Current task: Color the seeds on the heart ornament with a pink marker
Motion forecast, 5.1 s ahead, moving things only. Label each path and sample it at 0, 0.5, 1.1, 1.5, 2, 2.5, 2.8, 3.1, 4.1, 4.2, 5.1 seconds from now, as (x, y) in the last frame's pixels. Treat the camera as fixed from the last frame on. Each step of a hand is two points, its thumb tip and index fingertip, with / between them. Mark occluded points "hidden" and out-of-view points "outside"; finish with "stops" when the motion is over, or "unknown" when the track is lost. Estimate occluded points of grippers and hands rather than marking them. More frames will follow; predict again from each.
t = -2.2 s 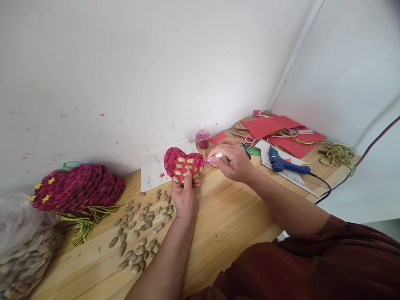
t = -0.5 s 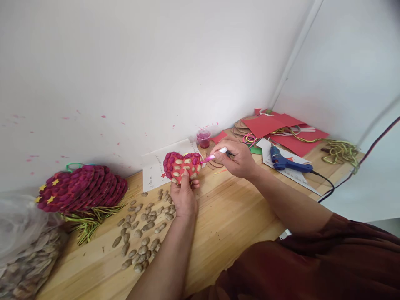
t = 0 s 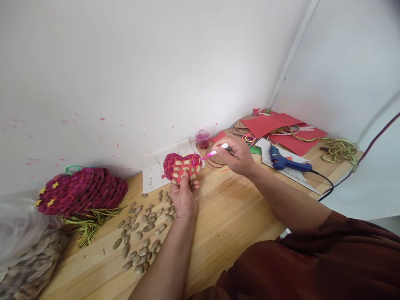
right hand: (215, 148)/(213, 152) (215, 146)/(214, 151) (218, 140)/(217, 147) (221, 138)/(219, 146) (220, 140)/(219, 148) (221, 138)/(220, 147) (216, 142)/(215, 148) (214, 145)/(214, 151) (215, 143)/(214, 149) stops

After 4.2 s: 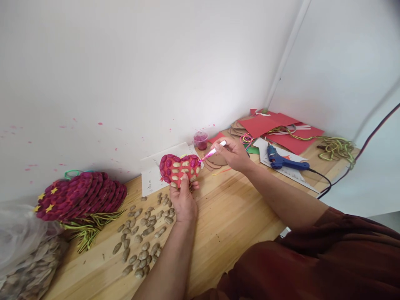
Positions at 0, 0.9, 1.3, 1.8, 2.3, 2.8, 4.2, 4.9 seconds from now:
pink and white marker brush: (213, 152) (214, 150) (215, 148) (213, 151) (212, 153) (209, 160) (215, 149) (215, 149)
right hand: (212, 144)/(212, 149) (213, 143)/(213, 148) (214, 143)/(213, 148) (213, 144)/(212, 149) (211, 150)/(210, 154) (207, 158)/(206, 161) (215, 142)/(215, 148) (215, 142)/(214, 148)

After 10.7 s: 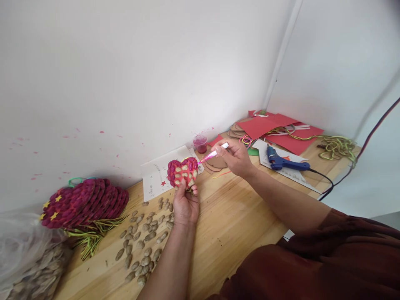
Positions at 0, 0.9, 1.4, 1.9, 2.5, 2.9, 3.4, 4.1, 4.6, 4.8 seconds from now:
pink and white marker brush: (214, 153) (208, 132) (200, 138) (203, 133) (204, 143) (195, 164) (192, 168) (194, 165) (195, 165) (198, 161)
right hand: (214, 146)/(212, 151) (208, 126)/(209, 131) (196, 137)/(200, 140) (198, 135)/(202, 138) (204, 132)/(205, 138) (196, 163)/(193, 164) (191, 168)/(189, 169) (195, 164)/(193, 165) (194, 164)/(193, 165) (197, 160)/(196, 162)

